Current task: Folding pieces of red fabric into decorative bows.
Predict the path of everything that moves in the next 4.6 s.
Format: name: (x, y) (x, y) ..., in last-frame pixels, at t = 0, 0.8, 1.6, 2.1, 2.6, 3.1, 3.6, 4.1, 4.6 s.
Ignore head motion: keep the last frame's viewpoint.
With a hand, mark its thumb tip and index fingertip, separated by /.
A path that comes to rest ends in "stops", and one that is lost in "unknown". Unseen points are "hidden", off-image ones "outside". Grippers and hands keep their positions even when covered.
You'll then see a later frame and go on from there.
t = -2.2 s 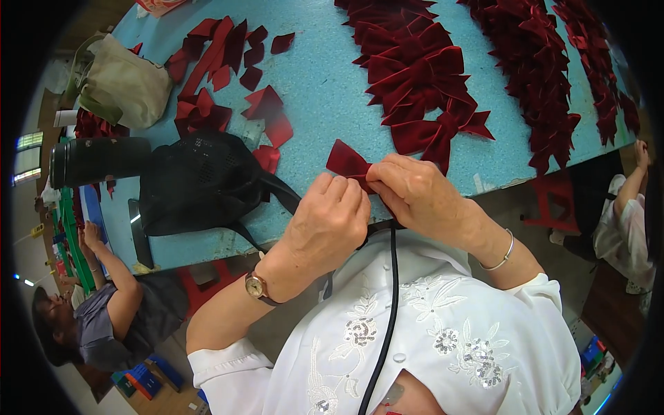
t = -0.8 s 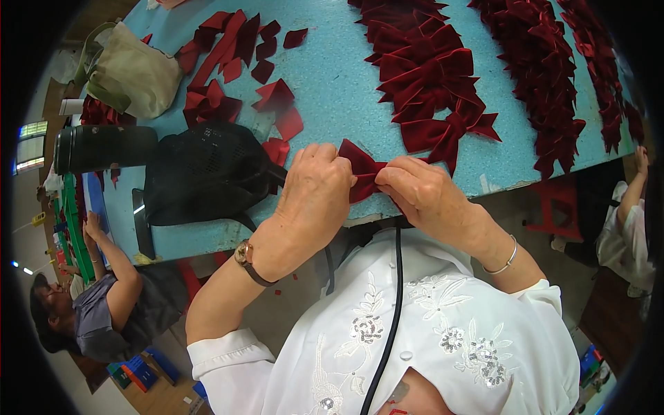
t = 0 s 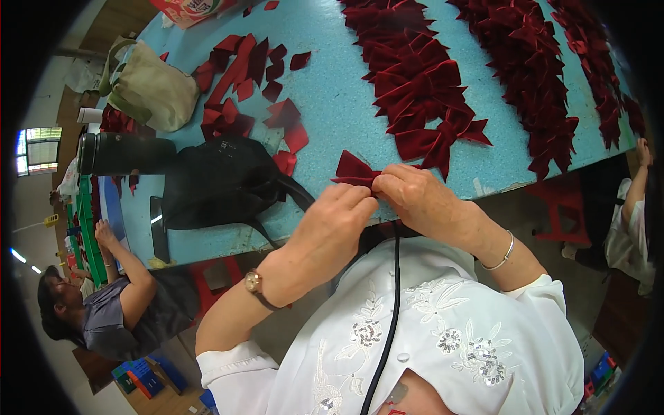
dark red velvet bow: (370, 178) hidden (354, 182) (356, 182) (358, 181) (364, 176) (370, 170) (368, 163) (366, 156)
left hand: (362, 217)/(364, 212) (355, 175)/(354, 172) (354, 176)/(357, 169) (360, 182)/(357, 178) (366, 178)/(363, 173) (353, 180)/(349, 171) (338, 149)/(325, 146) (379, 185)/(377, 176) (377, 183)/(376, 169)
right hand: (392, 198)/(383, 193) (365, 192)/(368, 182) (369, 196)/(367, 186) (365, 187)/(366, 181) (367, 184)/(365, 175) (362, 196)/(359, 190) (385, 184)/(384, 181) (392, 192)/(388, 188) (392, 184)/(387, 181)

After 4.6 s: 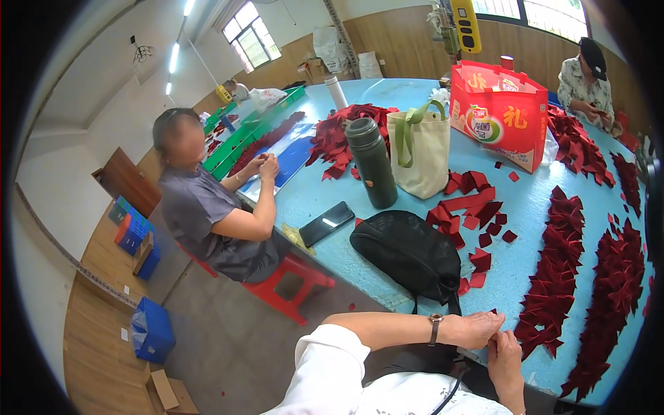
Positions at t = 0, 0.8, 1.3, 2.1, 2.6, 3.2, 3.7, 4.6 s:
dark red velvet bow: (495, 316) (484, 325) (491, 330) (493, 337) (499, 340) (496, 336) (495, 341) (494, 341)
left hand: (485, 336)/(492, 328) (479, 331)/(481, 329) (485, 293)/(486, 294) (489, 326)/(493, 322) (491, 340)/(496, 336) (485, 319)/(491, 317) (489, 340)/(496, 336) (485, 341)/(493, 333)
right hand: (493, 342)/(493, 338) (479, 343)/(480, 338) (489, 346)/(492, 340) (479, 355)/(480, 350) (517, 363)/(522, 358) (511, 358)/(516, 354) (510, 356)/(518, 350) (507, 342)/(511, 339)

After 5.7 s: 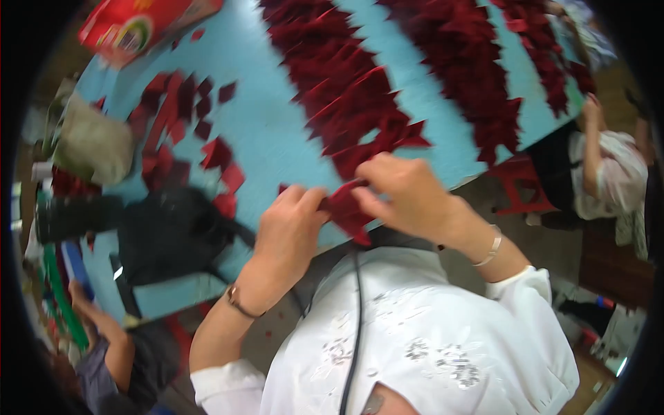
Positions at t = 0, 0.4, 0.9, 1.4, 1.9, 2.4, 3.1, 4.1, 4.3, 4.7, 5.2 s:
dark red velvet bow: (338, 204) (322, 207) (321, 203) (328, 207) (334, 207) (340, 204) (339, 203) (323, 208) (320, 209) (322, 206) (343, 198)
left hand: (320, 214)/(321, 199) (318, 216)/(317, 196) (318, 215)/(321, 198) (307, 216)/(308, 196) (329, 221)/(334, 210) (333, 210)/(342, 199) (334, 204)/(337, 195) (275, 208)/(263, 190) (267, 211)/(255, 195) (271, 213)/(258, 199) (302, 218)/(295, 199)
right hand: (365, 190)/(369, 181) (341, 191)/(346, 185) (334, 185)/(341, 177) (406, 169)/(414, 166) (396, 207)/(398, 204) (383, 227)/(382, 218) (371, 229)/(367, 223) (380, 191)/(379, 178) (349, 194)/(337, 181) (336, 213)/(314, 188) (345, 204)/(365, 203)

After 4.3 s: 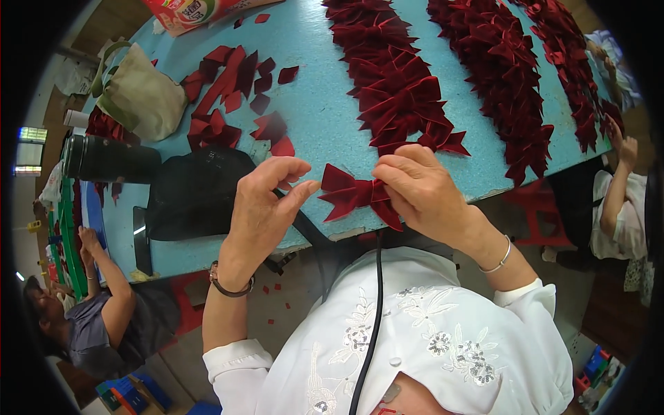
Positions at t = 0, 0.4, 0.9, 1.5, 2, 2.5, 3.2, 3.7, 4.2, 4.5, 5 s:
dark red velvet bow: (362, 193) (363, 194) (385, 187) (396, 182) (394, 177) (386, 180) (381, 173) (377, 164) (389, 176) (385, 169) (379, 166)
left hand: (314, 185)/(305, 168) (316, 188)/(307, 173) (347, 195)/(343, 178) (388, 187)/(385, 175) (378, 172)/(378, 167) (371, 170)/(369, 170) (374, 162)/(369, 162) (359, 147)/(362, 150) (374, 155)/(369, 149) (361, 142)/(361, 139) (363, 157)/(341, 129)
right hand: (390, 185)/(383, 170) (374, 204)/(359, 175) (386, 192)/(403, 197) (408, 175)/(406, 202) (403, 167)/(399, 189) (394, 178)/(389, 180) (390, 169)/(391, 175) (387, 147)/(404, 167) (393, 173)/(385, 172) (392, 166)/(388, 168) (384, 155)/(386, 166)

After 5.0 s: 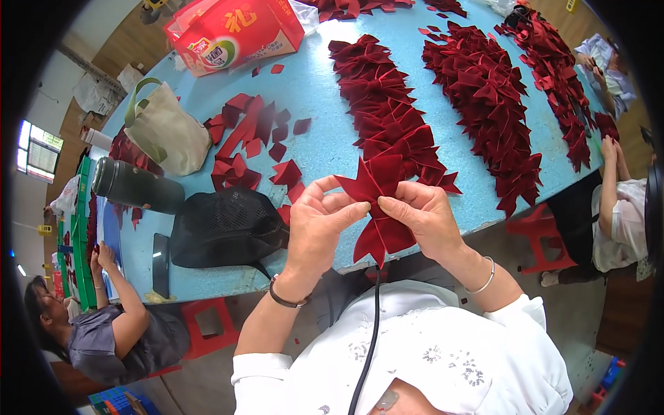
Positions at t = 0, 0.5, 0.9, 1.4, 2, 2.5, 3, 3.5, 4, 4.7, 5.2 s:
dark red velvet bow: (379, 207) (371, 209) (374, 209) (373, 212) (382, 203) (382, 193) (385, 194) (381, 203) (392, 227) (386, 231) (386, 228)
left hand: (365, 200)/(348, 176) (356, 207)/(323, 196) (349, 202)/(329, 187) (358, 211)/(331, 201) (361, 208)/(360, 197) (365, 192)/(373, 193) (369, 197)/(377, 194) (369, 207)/(370, 201) (374, 238)/(379, 227) (369, 238)/(368, 230) (367, 229)/(373, 217)
right hand: (382, 198)/(385, 207) (379, 201)/(383, 212) (383, 197)/(377, 200) (385, 205)/(376, 198) (390, 191)/(383, 193) (407, 198)/(399, 193) (410, 203)/(403, 195) (408, 210)/(407, 201) (421, 220)/(424, 213) stops

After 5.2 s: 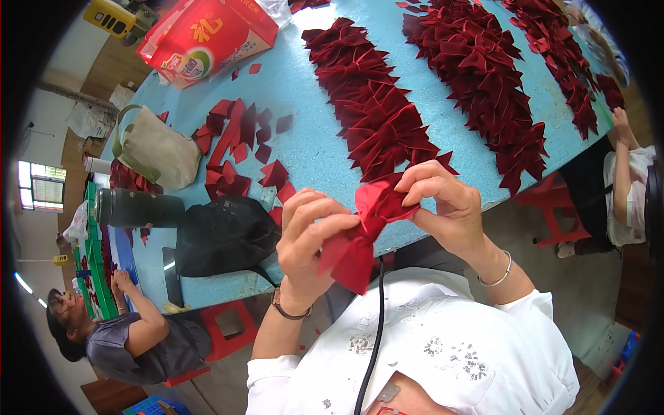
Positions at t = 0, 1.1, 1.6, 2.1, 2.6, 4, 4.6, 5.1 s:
dark red velvet bow: (367, 227) (364, 153) (330, 43) (334, 41) (332, 41) (327, 36) stops
left hand: (353, 227)/(355, 216) (352, 159)/(356, 162) (323, 47)/(328, 49) (328, 52)/(336, 55) (311, 60)/(314, 60) (339, 59)/(343, 49) (263, 79)/(268, 79) (237, 122)/(236, 116)
right hand: (410, 212)/(408, 203) (448, 163)/(440, 168) (471, 174)/(465, 180) (464, 175)/(458, 180) (458, 184)/(450, 191) unknown

